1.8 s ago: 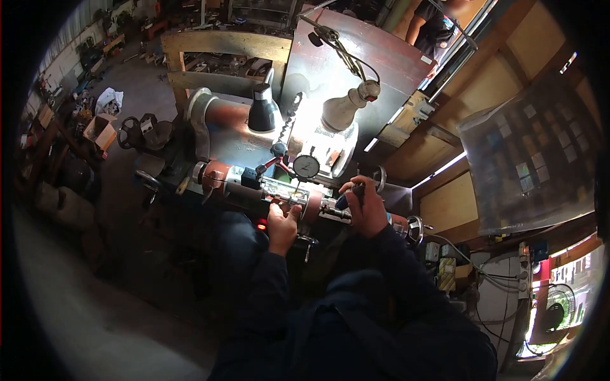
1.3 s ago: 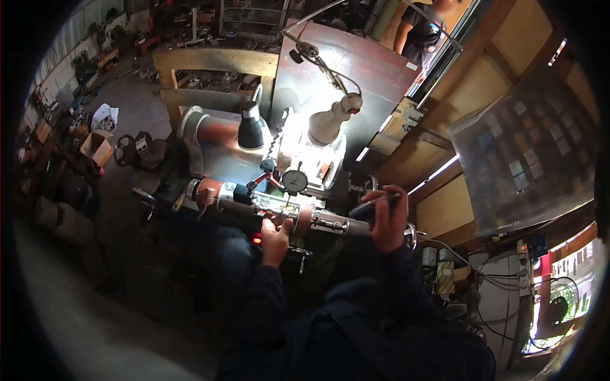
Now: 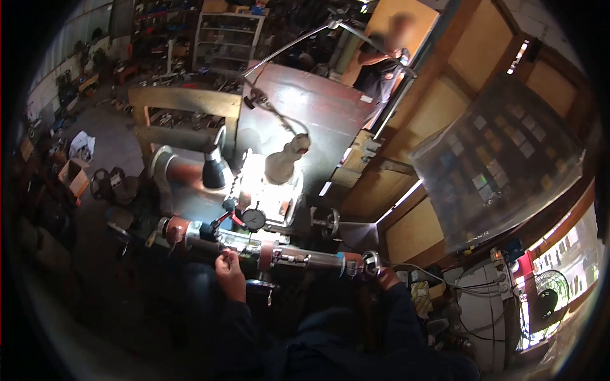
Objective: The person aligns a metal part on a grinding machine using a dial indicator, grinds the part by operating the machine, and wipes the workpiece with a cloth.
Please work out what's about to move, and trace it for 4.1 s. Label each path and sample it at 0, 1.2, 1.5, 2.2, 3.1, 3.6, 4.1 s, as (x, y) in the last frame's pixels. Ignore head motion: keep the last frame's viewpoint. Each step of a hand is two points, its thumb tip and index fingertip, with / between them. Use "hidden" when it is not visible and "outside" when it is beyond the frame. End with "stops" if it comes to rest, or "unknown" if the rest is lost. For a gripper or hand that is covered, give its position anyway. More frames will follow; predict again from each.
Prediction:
right hand: (369, 275)/(370, 272) (384, 255)/(380, 257) (374, 257)/(369, 259) (382, 273)/(379, 277) (376, 250)/(372, 252) (368, 262)/(365, 262) (366, 269)/(364, 269)

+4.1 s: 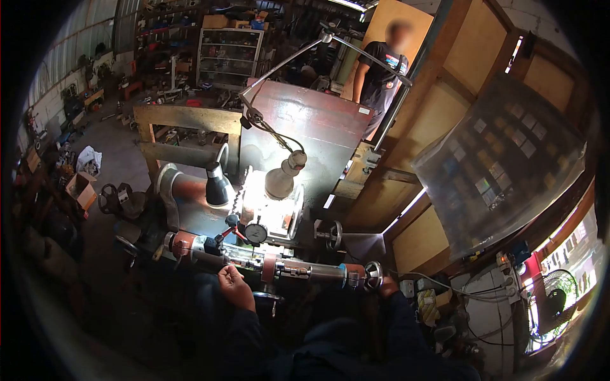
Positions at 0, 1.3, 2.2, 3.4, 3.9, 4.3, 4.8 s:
left hand: (230, 266)/(234, 269) (233, 273)/(231, 269) (260, 279)/(255, 279) (343, 320)/(345, 313) (254, 265)/(261, 262) (205, 259)/(207, 255) (213, 258)/(213, 257)
right hand: (371, 279)/(369, 280) (377, 291)/(375, 289) (390, 303)/(391, 301) (423, 312)/(422, 311) (374, 275)/(384, 264) (374, 262)/(374, 257) (370, 255)/(368, 255)

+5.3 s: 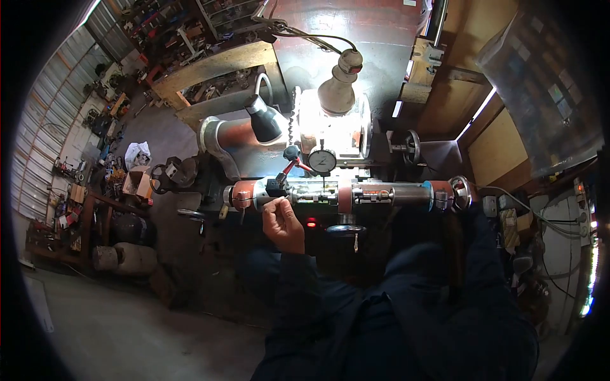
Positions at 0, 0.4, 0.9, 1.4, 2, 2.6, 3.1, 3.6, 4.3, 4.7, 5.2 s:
left hand: (284, 202)/(284, 200) (295, 199)/(294, 197) (301, 199)/(299, 199) (300, 201)/(298, 200) (310, 201)/(308, 201) (334, 213)/(330, 211) (324, 199)/(320, 190) (326, 198)/(317, 196) (322, 203)/(311, 198) (331, 204)/(317, 193) (330, 205)/(318, 188)
right hand: (458, 184)/(453, 185) (468, 190)/(464, 189) (468, 189)/(468, 178) (462, 152)/(461, 160) (456, 187)/(453, 186) (383, 204)/(375, 195) (367, 178)/(368, 175) (376, 199)/(379, 197) (364, 187)/(368, 185) (361, 186)/(367, 186) (359, 187)/(364, 192)

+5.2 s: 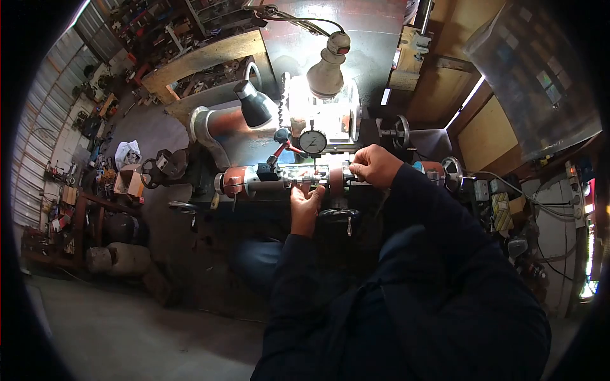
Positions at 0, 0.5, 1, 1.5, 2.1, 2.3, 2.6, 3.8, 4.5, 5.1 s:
left hand: (322, 187)/(309, 172) (321, 186)/(310, 169) (313, 183)/(312, 184) (291, 188)/(304, 193) (302, 187)/(305, 189) (302, 187)/(305, 189) (304, 187)/(308, 189) (314, 190)/(312, 186) (321, 184)/(315, 179) (307, 184)/(310, 187)
right hand: (351, 168)/(356, 173) (353, 165)/(357, 165) (371, 151)/(371, 149) (358, 155)/(356, 153) (353, 164)/(352, 163) (352, 165)/(352, 164) (357, 167)/(355, 165) (351, 165)/(355, 166) (453, 144)/(458, 136) (465, 188)/(463, 185)

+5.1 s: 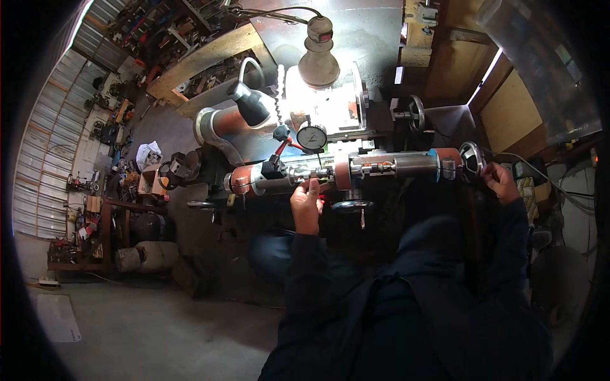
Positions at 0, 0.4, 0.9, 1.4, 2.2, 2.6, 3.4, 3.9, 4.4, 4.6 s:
left hand: (313, 179)/(319, 182) (313, 180)/(319, 182) (310, 179)/(317, 182) (310, 180)/(316, 184) (310, 181)/(312, 180) (313, 180)/(317, 181) (315, 181)/(311, 179) (313, 178)/(317, 184) (319, 194)/(321, 203) (387, 203)/(383, 202)
right hand: (486, 177)/(483, 172) (481, 145)/(480, 147) (468, 158)/(464, 158) (486, 173)/(482, 174) (479, 177)/(476, 177) (484, 149)/(480, 154) (467, 158)/(464, 156) (486, 173)/(481, 174) (476, 139)/(469, 144) (495, 146)/(482, 150)

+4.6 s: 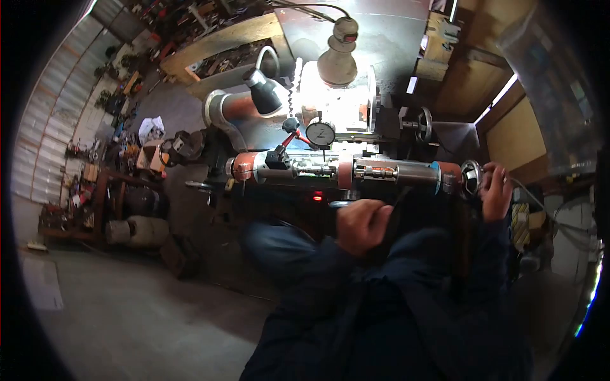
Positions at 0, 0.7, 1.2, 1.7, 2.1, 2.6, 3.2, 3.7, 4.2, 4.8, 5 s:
left hand: (386, 208)/(382, 206) (314, 187)/(314, 183) (323, 172)/(322, 174) (331, 170)/(328, 175) (330, 169)/(325, 174) (330, 171)/(324, 171) (328, 170)/(324, 169) (283, 190)/(284, 190) (286, 190)/(284, 191) stops
right hand: (496, 168)/(484, 170) (468, 157)/(475, 144) (476, 177)/(477, 162) (475, 177)/(475, 163) (474, 179)/(475, 164) (474, 169)/(476, 156) (489, 167)/(486, 158) (473, 172)/(471, 166) (485, 197)/(481, 197) (471, 170)/(467, 169) (467, 186)/(465, 186)

